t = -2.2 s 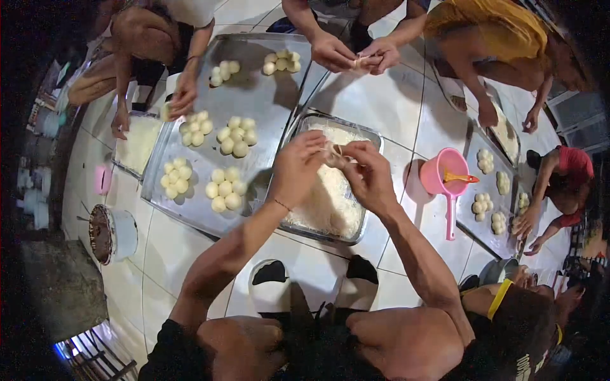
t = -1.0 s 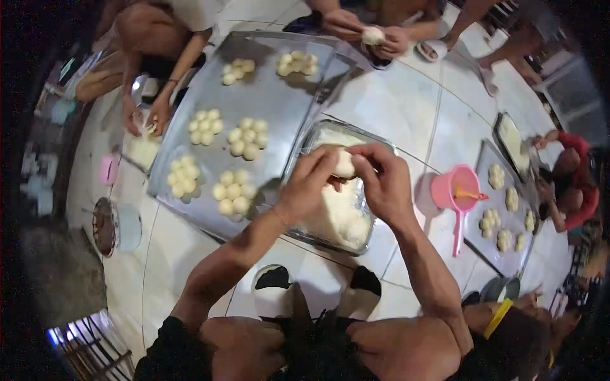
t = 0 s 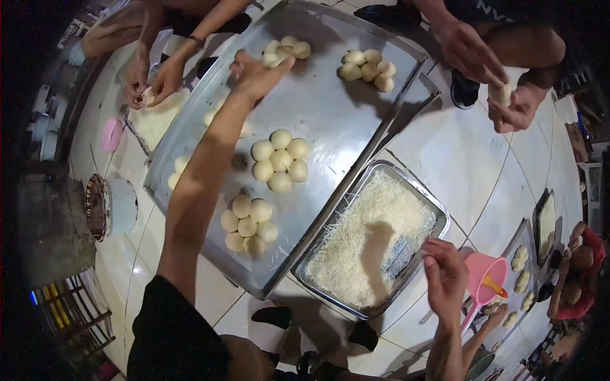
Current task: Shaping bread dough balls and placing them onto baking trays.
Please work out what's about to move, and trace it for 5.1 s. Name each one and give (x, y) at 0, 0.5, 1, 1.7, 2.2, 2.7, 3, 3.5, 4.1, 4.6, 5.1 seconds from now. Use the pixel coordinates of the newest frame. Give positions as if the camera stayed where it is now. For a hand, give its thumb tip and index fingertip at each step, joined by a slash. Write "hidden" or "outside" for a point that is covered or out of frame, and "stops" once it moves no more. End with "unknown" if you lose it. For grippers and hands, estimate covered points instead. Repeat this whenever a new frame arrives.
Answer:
flower-shaped dough ball cluster: (280, 160) (280, 160) (280, 160) (310, 140) (321, 108) (310, 125) (308, 124) (321, 128) stops
flower-shaped dough ball cluster: (249, 225) (249, 225) (249, 225) (249, 225) (249, 225) (249, 225) (249, 225) (248, 199) (268, 195) (250, 209) (257, 215)
left hand: (284, 67)/(244, 59) (158, 192)/(154, 153) (197, 203)/(209, 186) (303, 128)/(308, 122) (307, 91)/(313, 86) (265, 135)/(267, 117) (216, 204)/(224, 185) (249, 195)/(252, 180) (249, 188)/(255, 175) (160, 198)/(162, 183) (183, 164)/(187, 157)
right hand: (427, 259)/(425, 252) (387, 262)/(375, 247) (313, 143)/(312, 124) (305, 134)/(314, 128) (328, 108)/(335, 98) (317, 110)/(331, 93) (301, 126)/(319, 102) (249, 200)/(261, 182) (268, 200)/(276, 185) (226, 205)/(225, 178) (187, 158)/(195, 146)

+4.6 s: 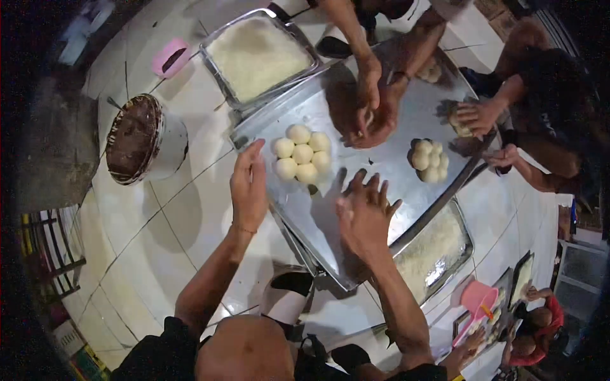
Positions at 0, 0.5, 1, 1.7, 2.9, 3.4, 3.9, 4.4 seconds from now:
flower-shaped dough ball cluster: (302, 153) (281, 131) (261, 126) (289, 144) stops
orange-handled pastry brush: (486, 311) (486, 311) (486, 311) (488, 309) (515, 319) (496, 136) (471, 75) (437, 35)
left hand: (258, 161)/(262, 144) (284, 131)/(287, 125) (249, 126)/(256, 110) (274, 146)/(278, 125) (149, 214)/(143, 221) (218, 197)/(199, 193) (217, 206)/(199, 204) (220, 207)/(200, 201)
right hand: (344, 197)/(354, 172) (307, 131)/(312, 121) (268, 120)/(281, 102) (489, 316)/(487, 317) (515, 316)/(513, 309) (485, 130)/(488, 131) (454, 89)/(458, 83) (416, 48)/(422, 42)

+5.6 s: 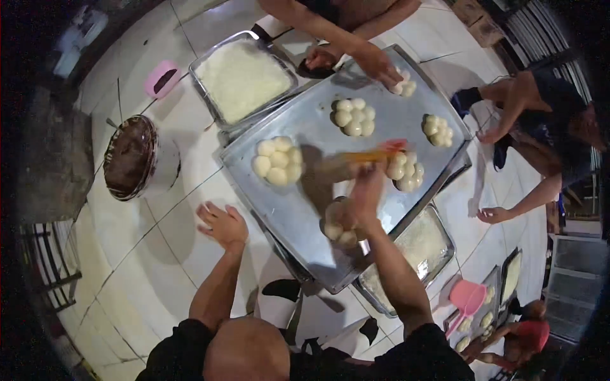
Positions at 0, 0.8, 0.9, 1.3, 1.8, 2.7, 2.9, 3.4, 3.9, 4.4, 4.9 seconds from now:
orange-handled pastry brush: (362, 158) (426, 232) (367, 285) (499, 277) (480, 315) (498, 325) stops
left hand: (225, 211)/(206, 207) (222, 205)/(203, 201) (221, 205)/(203, 202) (203, 201)/(191, 195) (235, 263)/(242, 228) outside outside outside outside outside (275, 379)/(309, 354)
right hand: (337, 172)/(347, 157) (391, 210)/(406, 198) (354, 243)/(362, 231) (482, 270)/(487, 261) (487, 304)/(492, 303) (443, 243)/(445, 241) (421, 175)/(421, 174) (336, 229)/(337, 218) (417, 270)/(418, 268) (315, 336)/(315, 331) (250, 358)/(250, 356)

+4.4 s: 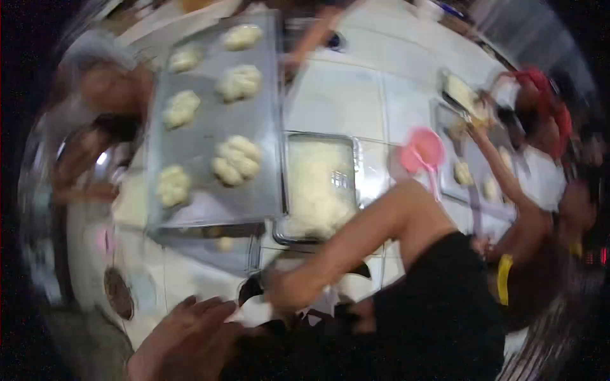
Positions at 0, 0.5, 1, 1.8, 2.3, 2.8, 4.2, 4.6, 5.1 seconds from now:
left hand: (229, 362)/(241, 333) (206, 349)/(224, 317) (209, 353)/(192, 291) (236, 315)/(235, 284) (247, 313)/(255, 294) (239, 332)/(237, 297) (238, 346)/(232, 309) (243, 347)/(236, 311) (236, 348)/(232, 309)
right hand: (285, 307)/(284, 303) (268, 362)/(269, 360) (257, 332)/(258, 331) (274, 128)/(276, 121) (218, 210)/(212, 213) (323, 305)/(318, 316) (356, 324)/(345, 330) (355, 330)/(342, 334) (373, 333)/(357, 337)

